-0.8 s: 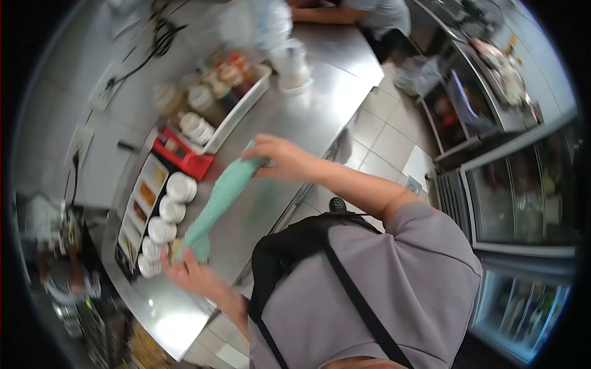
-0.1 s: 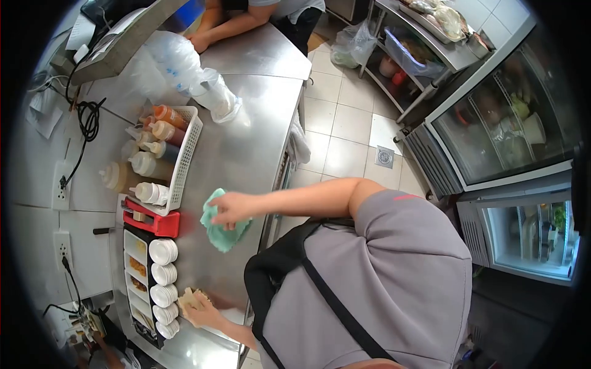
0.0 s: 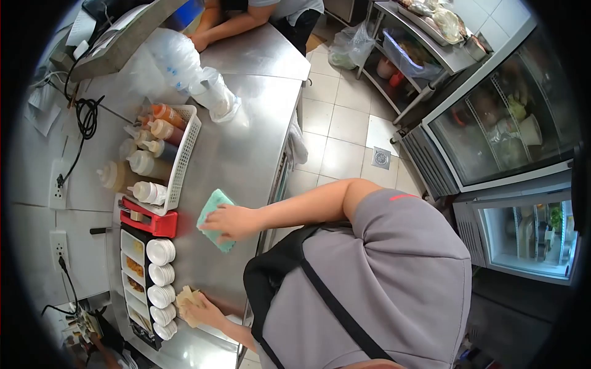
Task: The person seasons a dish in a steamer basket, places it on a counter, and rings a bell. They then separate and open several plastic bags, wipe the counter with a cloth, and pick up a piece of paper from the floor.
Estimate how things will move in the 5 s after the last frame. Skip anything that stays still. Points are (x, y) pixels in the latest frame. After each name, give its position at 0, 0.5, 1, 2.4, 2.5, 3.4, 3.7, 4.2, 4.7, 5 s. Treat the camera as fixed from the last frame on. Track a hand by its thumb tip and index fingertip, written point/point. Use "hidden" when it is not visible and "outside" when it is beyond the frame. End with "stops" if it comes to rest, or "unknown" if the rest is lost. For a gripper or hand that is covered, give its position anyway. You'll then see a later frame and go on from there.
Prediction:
green cleaning cloth: (218, 220) (203, 217) stops
tan cleaning cloth: (190, 304) (191, 266) (195, 270) stops
left hand: (197, 293)/(187, 295) (205, 257)/(190, 250) (370, 180)/(376, 173) (386, 26)/(385, 26) (387, 24)/(387, 24) (380, 49)/(374, 52) (362, 108)/(355, 111) (417, 229)/(415, 233) (415, 238)/(414, 239) (404, 259)/(404, 260)
right hand: (220, 241)/(203, 225) (226, 250)/(207, 234) (379, 174)/(382, 171) (408, 61)/(398, 62) (409, 60)/(400, 62) (393, 69)/(393, 72) (381, 86)/(381, 87) (361, 141)/(364, 139) (338, 212)/(340, 213) (317, 223)/(319, 225)

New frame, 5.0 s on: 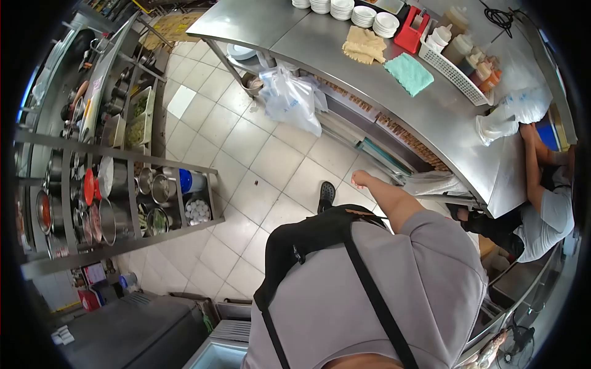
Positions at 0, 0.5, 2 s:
left hand: (277, 256)/(275, 256) (258, 200)/(259, 202) (220, 218)/(220, 220)
right hand: (355, 179)/(352, 181) (354, 180)/(352, 179) (286, 164)/(288, 172)

